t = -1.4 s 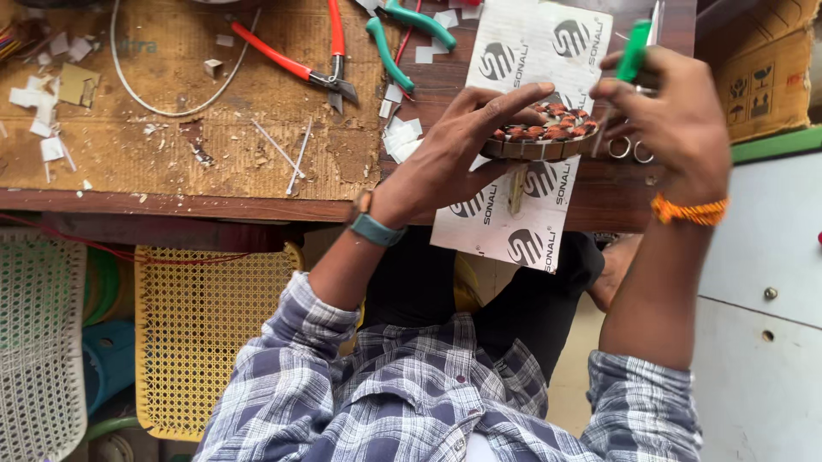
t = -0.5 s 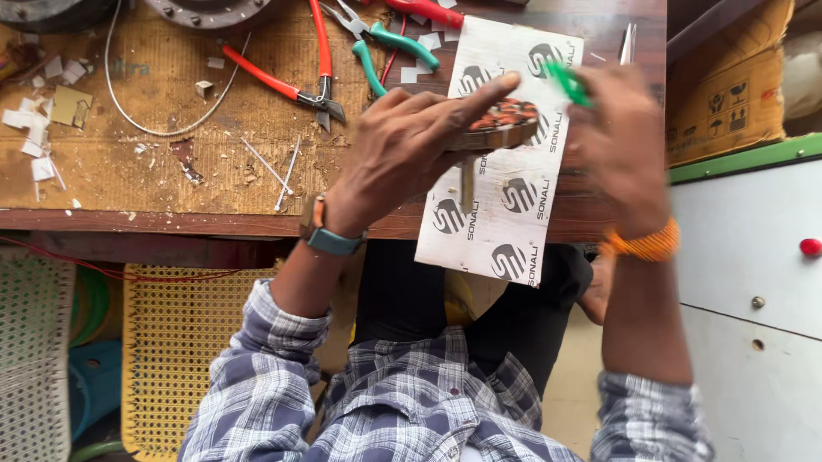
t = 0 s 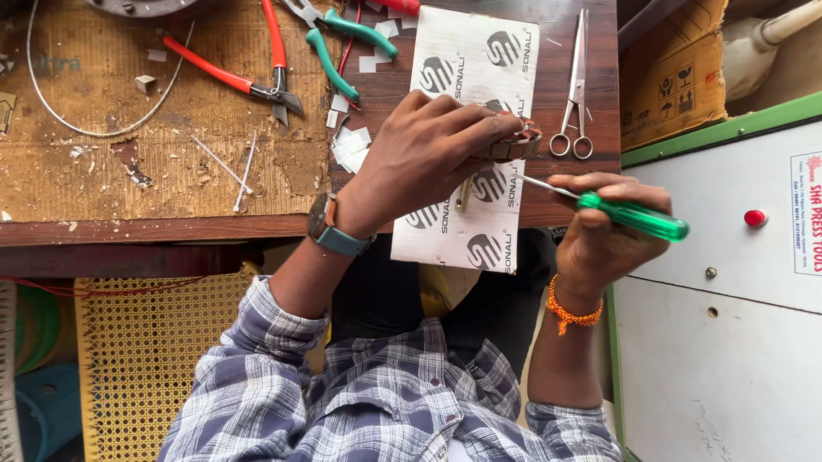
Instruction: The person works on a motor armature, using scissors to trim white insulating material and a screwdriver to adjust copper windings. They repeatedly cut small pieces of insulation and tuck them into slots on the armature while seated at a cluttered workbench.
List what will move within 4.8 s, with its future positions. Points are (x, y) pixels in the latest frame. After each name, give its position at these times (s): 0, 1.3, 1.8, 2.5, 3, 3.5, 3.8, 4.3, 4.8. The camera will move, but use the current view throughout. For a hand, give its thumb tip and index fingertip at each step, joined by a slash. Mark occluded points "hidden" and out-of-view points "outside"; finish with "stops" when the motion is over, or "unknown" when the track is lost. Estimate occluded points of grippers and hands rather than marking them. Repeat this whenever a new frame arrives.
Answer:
copper-wound motor armature: (507, 141) (507, 131) (514, 125) (504, 144) stops
green-handled screwdriver: (604, 207) (582, 210) (555, 213) (495, 100) stops
small white insulation piece: hidden hidden hidden hidden hidden hidden (360, 221) (384, 225) (371, 229)
left hand: (494, 167)/(520, 117) (505, 155)/(538, 117) (495, 153)/(536, 120) (375, 139)/(378, 106) (386, 222)/(369, 162) (367, 267)/(374, 237) (364, 236)/(366, 221) (377, 246)/(386, 227) (373, 236)/(375, 229)
right hand: (585, 214)/(606, 188) (548, 195)/(566, 185) (535, 200)/(554, 195) (611, 83)/(593, 79) (555, 163)/(568, 149) (528, 164)/(543, 142) (568, 175)/(588, 155) (669, 341)/(685, 324) outside

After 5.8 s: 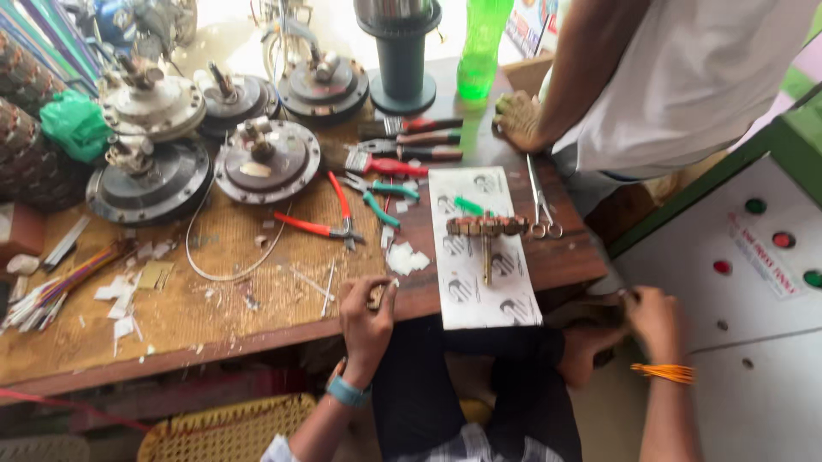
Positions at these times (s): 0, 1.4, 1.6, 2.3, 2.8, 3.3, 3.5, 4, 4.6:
steel scissors: (538, 199) (538, 199) (538, 199) (538, 199) (538, 199) (538, 199) (535, 212) (533, 209) (565, 245)
small white insulation piece: (393, 282) (393, 268) (380, 270) (267, 288) (287, 278) (512, 380) (518, 380) (534, 381) (527, 362)
left hand: (393, 283)/(390, 279) (387, 272)/(383, 268) (373, 269)/(374, 266) (265, 288)/(263, 289) (279, 281)/(279, 277) (505, 381)/(510, 376) (536, 408)/(540, 405) (525, 382)/(529, 380) (514, 361)/(521, 358)
right hand: (612, 289)/(614, 286) (564, 335)/(566, 339) (563, 325)/(575, 339) (577, 311)/(591, 333) (576, 314)/(585, 330) (583, 278)/(583, 277) (534, 253)/(550, 242) (533, 244)/(546, 233) (574, 282)/(587, 249)

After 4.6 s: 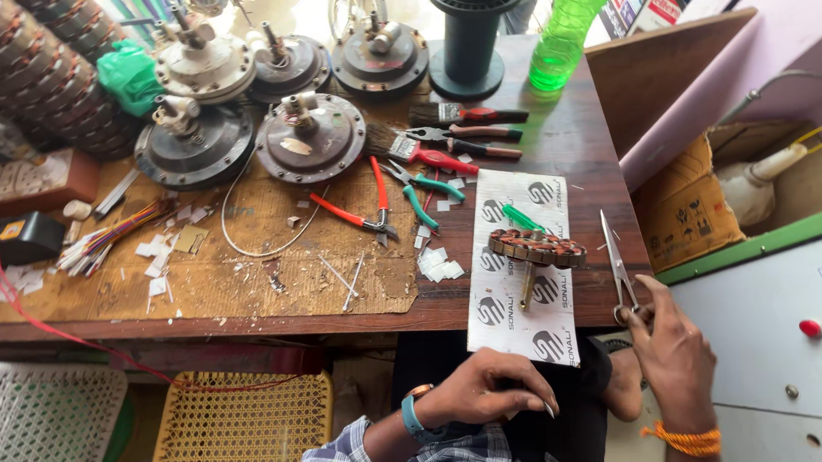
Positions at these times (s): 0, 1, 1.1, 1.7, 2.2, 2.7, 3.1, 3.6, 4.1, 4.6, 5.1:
steel scissors: (619, 272) (583, 385) (582, 382) (589, 381) (636, 362) (577, 365) (569, 384) (560, 388) (652, 269) (602, 265) (602, 265)
small white insulation piece: (550, 409) (582, 331) (581, 334) (585, 340) (565, 308) (568, 334) (569, 337) (556, 340) (520, 336) (564, 343) (582, 354)
left hand: (536, 405)/(544, 403) (576, 326)/(576, 321) (576, 329)/(576, 325) (577, 333)/(582, 329) (555, 307)/(556, 307) (557, 332)/(560, 324) (559, 335)/(560, 326) (550, 333)/(550, 327) (508, 331)/(508, 329) (545, 344)/(547, 341) (567, 358)/(574, 349)
right hand: (622, 315)/(645, 280) (578, 458)/(552, 408) (577, 458)/(551, 409) (588, 459)/(560, 415) (609, 448)/(586, 402) (559, 452)/(537, 395) outside/(531, 406) outside/(541, 443) (650, 300)/(661, 275) (578, 356)/(574, 316) (590, 354)/(596, 343)

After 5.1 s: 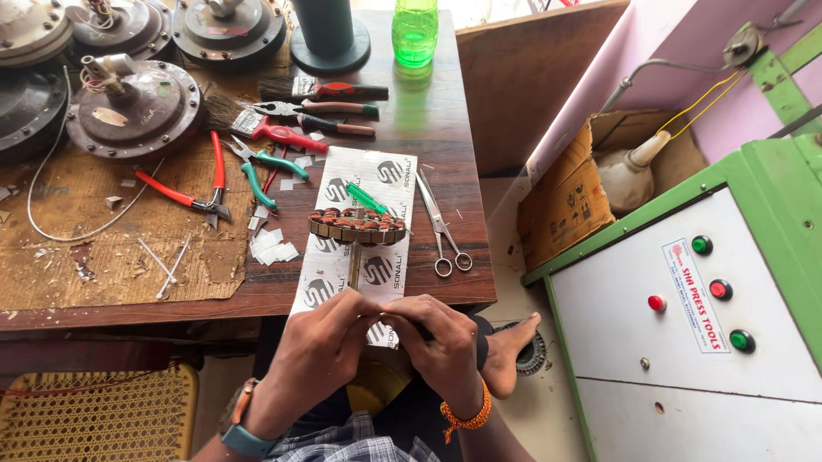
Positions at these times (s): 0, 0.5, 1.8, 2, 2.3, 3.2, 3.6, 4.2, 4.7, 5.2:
small white insulation piece: (380, 316) (361, 321) (282, 282) (292, 301) (290, 286) (288, 300) (301, 302) (281, 302) (261, 278) (272, 299)
left hand: (368, 320)/(371, 311) (359, 328)/(361, 320) (279, 295)/(266, 284) (298, 297)/(289, 287) (290, 286)/(286, 277) (285, 307)/(286, 301) (300, 311)/(301, 307) (285, 306)/(273, 303) (260, 281)/(244, 280) (262, 301)/(251, 289)
right hand: (390, 315)/(391, 304) (363, 335)/(365, 325) (278, 279)/(282, 275) (290, 310)/(298, 288) (296, 291)/(300, 274) (294, 310)/(291, 296) (309, 317)/(297, 297) (279, 300)/(281, 287) (270, 273)/(280, 271) (282, 308)/(283, 294)

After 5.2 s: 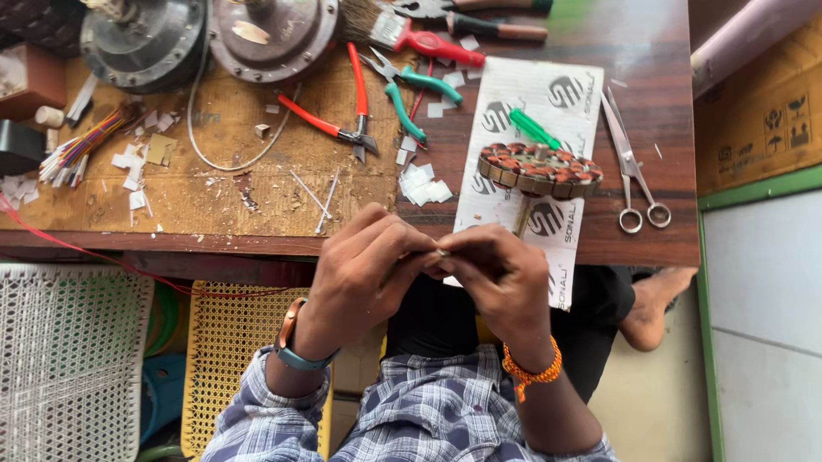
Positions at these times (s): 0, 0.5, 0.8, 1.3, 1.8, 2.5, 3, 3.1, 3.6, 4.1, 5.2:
copper-wound motor armature: (539, 171) (539, 171) (539, 171) (549, 162) (534, 147) (548, 161) (531, 152) (536, 158) (538, 162) (534, 163) (536, 172)
small white insulation piece: (441, 252) (459, 278) (512, 277) (622, 223) (549, 184) (576, 197) (570, 182) (587, 179) (563, 167) (552, 165) (556, 183)
left hand: (436, 257)/(427, 245) (458, 288)/(451, 269) (504, 290)/(512, 259) (548, 179)/(572, 118) (543, 171)/(542, 86) (549, 183)/(570, 126) (536, 167)/(562, 127) (537, 171)/(561, 134) (542, 177)/(566, 141) (542, 180)/(561, 146) (549, 190)/(554, 157)
right hand: (444, 259)/(447, 244) (467, 275)/(468, 277) (525, 270)/(518, 267) (623, 218)/(634, 218) (549, 181)/(558, 182) (578, 195)/(595, 192) (570, 178)/(585, 175) (580, 175)/(595, 171) (576, 169)/(579, 163) (562, 170)/(567, 165) (561, 184)/(570, 182)

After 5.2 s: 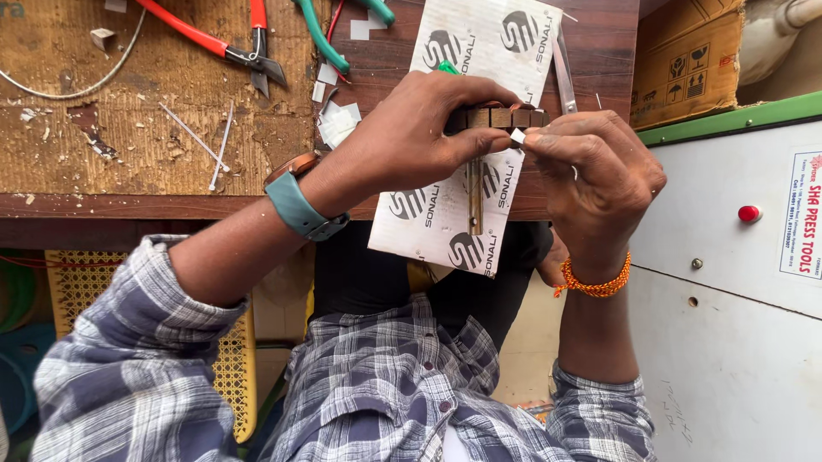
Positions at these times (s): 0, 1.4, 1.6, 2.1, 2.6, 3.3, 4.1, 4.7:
copper-wound motor armature: (495, 121) (480, 128) (485, 127) (482, 135) (490, 125) (510, 122) (514, 134) (511, 119)
small white insulation piece: (518, 136) (506, 147) (503, 147) (502, 160) (513, 142) (521, 140) hidden hidden
left hand: (507, 143)/(511, 100) (492, 150)/(504, 114) (487, 147)/(500, 115) (500, 159)/(512, 122) (506, 147)/(520, 113) (512, 143)/(522, 107) (519, 150)/(507, 122) (502, 138)/(511, 109)
right hand: (522, 136)/(536, 135) (524, 153)/(522, 147) (521, 160)/(514, 149) (529, 166)/(525, 157) (527, 153)/(529, 145) (525, 146)/(529, 146) (542, 153)/(531, 142) (522, 141)/(518, 136)

